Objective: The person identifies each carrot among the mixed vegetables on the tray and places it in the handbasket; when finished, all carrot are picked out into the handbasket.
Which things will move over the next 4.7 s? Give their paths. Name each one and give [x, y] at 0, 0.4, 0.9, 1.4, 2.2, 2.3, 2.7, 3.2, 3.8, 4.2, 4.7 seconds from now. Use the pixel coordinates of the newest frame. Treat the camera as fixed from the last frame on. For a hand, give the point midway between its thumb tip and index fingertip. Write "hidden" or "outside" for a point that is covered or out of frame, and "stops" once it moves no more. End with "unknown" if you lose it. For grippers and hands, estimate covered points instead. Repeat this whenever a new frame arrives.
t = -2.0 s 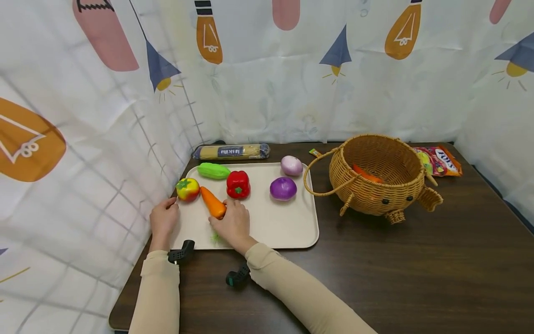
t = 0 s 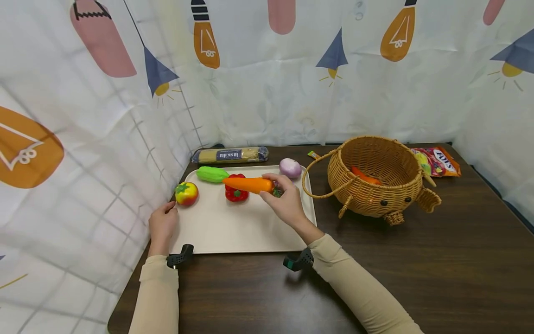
orange toy carrot: [250, 185] [266, 171] [291, 155] [323, 145] [364, 138] [367, 139] [380, 142] [381, 156] [355, 166] [355, 166] hidden
right hand: [252, 185] [269, 172] [297, 157] [330, 146] [371, 142] [375, 142] [387, 143] [396, 145] [382, 142] [348, 146] unknown

